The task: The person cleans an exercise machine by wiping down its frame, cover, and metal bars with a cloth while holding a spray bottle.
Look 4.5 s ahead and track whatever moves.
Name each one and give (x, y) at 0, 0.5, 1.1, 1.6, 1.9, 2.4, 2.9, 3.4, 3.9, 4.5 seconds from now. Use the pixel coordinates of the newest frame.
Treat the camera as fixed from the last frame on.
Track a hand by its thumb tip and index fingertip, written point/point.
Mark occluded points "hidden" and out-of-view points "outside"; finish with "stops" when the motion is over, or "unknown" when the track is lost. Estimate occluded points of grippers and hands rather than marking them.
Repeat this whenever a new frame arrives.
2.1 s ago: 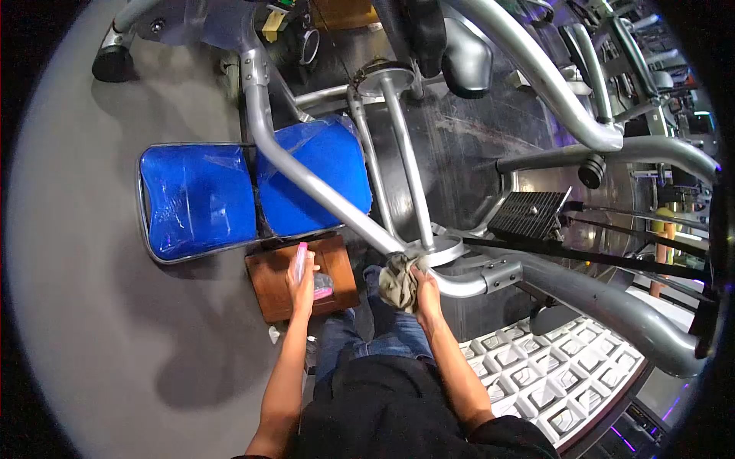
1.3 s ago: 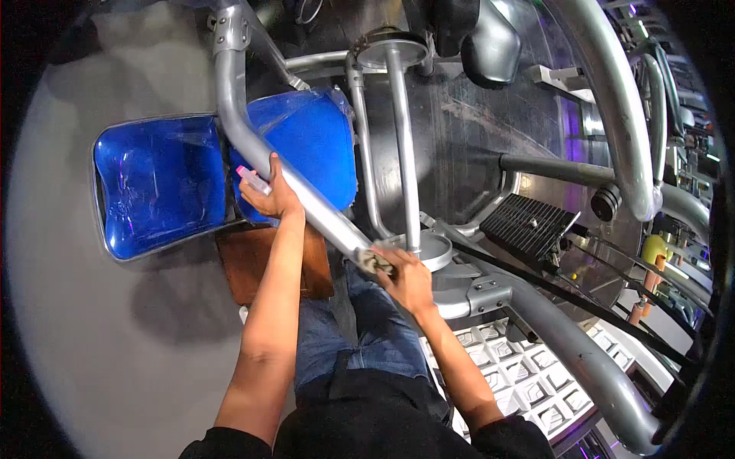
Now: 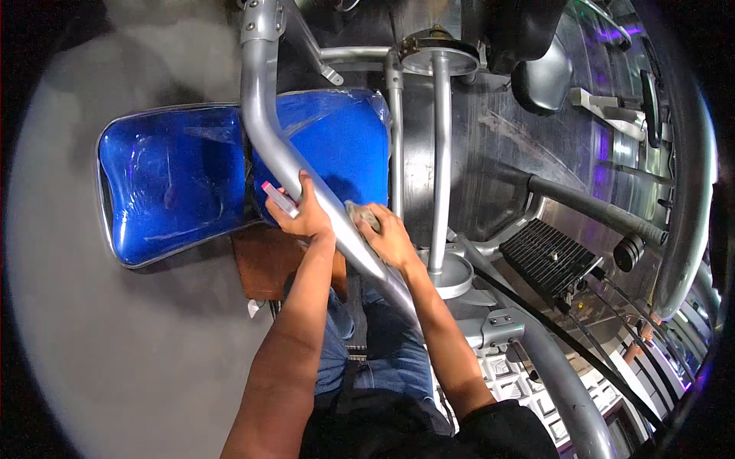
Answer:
clear spray bottle with pink nozzle: (284, 203) (283, 203) (284, 203) (288, 207) (288, 209) (281, 285) (255, 305) (257, 316) (258, 336) (241, 342)
gray-green cleaning cloth: (362, 217) (373, 228) (376, 254) (374, 273) (347, 247) (364, 236) (357, 227) (332, 222) (301, 203) (382, 242)
left hand: (303, 169)/(284, 187) (302, 170)/(283, 186) (303, 172)/(286, 186) (305, 170)/(283, 182) (295, 185)/(287, 185) (265, 266)/(272, 260) (244, 287)/(255, 285) (249, 299)/(259, 294) (256, 318)/(262, 310) (243, 303)/(246, 276)
right hand: (359, 218)/(362, 207) (370, 228)/(374, 220) (376, 272)/(378, 255) (377, 287)/(367, 271) (366, 257)/(342, 238) (345, 271)/(347, 267) (338, 265)/(342, 262) (322, 237)/(309, 233) (320, 218)/(307, 207) (378, 251)/(391, 225)

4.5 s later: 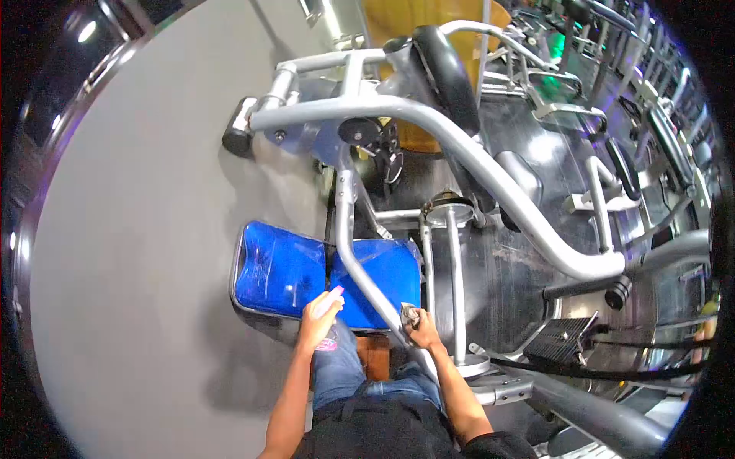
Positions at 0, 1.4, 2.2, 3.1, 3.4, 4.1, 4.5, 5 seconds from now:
clear spray bottle with pink nozzle: (327, 325) (326, 255) (327, 256) (328, 270) (317, 297) (281, 290) stops
gray-green cleaning cloth: (410, 317) (399, 302) (391, 295) (356, 268) (364, 290) (373, 287) (386, 295) (370, 274)
left hand: (339, 298)/(341, 291) (358, 246)/(358, 255) (357, 243)/(357, 253) (350, 248)/(353, 254) (323, 271)/(325, 271) (279, 268)/(289, 270) (285, 270)/(294, 272) (285, 270)/(295, 271)
right hand: (407, 322)/(416, 308) (395, 300)/(400, 299) (388, 289)/(397, 296) (360, 280)/(360, 264) (371, 302)/(364, 286) (352, 302)/(355, 294) (365, 296)/(364, 284) (357, 290)/(359, 285)

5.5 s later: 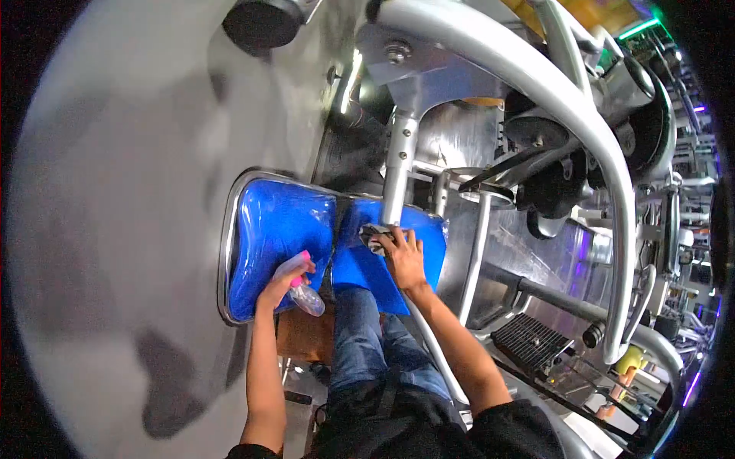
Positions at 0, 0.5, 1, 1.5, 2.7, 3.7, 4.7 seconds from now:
clear spray bottle with pink nozzle: (302, 289) (327, 270) (339, 236) (329, 214) (314, 204) (317, 204) (351, 204)
gray-green cleaning cloth: (374, 238) (408, 250) (408, 247) (407, 231) (404, 231) (381, 181) (410, 205)
left hand: (305, 261)/(311, 261) (339, 257)/(336, 258) (375, 228)/(364, 226) (363, 200)/(368, 200) (351, 188)/(355, 186) (356, 182)/(353, 188) (374, 193)/(362, 197)
right hand: (388, 248)/(377, 237) (406, 255)/(411, 239) (404, 242)/(407, 235) (402, 214)/(411, 208) (370, 242)/(371, 237) (383, 186)/(385, 185) (406, 197)/(413, 190)

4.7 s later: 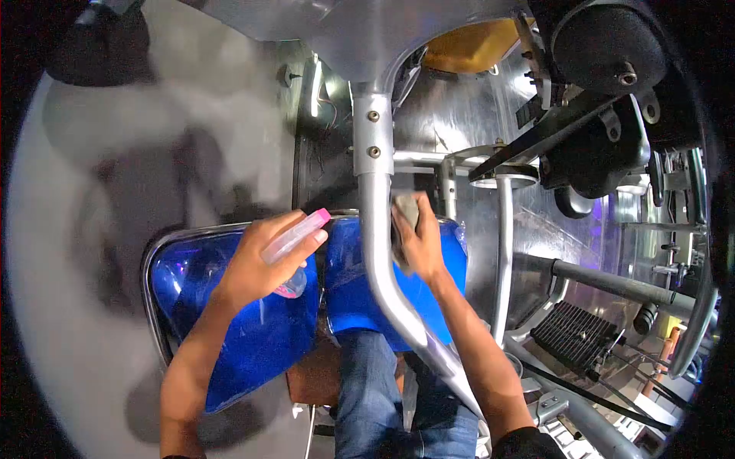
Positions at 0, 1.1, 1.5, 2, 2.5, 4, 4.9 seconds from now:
clear spray bottle with pink nozzle: (291, 259) (250, 249) (252, 251) (291, 255) (317, 198) (307, 191) (279, 189)
gray-green cleaning cloth: (403, 223) (371, 193) (388, 172) (367, 232) (376, 229) (408, 142) (386, 160)
left hand: (323, 234)/(311, 240) (281, 198)/(288, 200) (284, 198)/(291, 198) (319, 210)/(317, 215) (357, 144)/(352, 149) (349, 138)/(346, 146) (321, 118)/(326, 126)
right hand: (395, 212)/(403, 200) (328, 229)/(337, 220) (339, 194)/(341, 186) (369, 251)/(362, 217) (375, 253)/(378, 217) (397, 141)/(404, 129) (326, 165)/(325, 151)

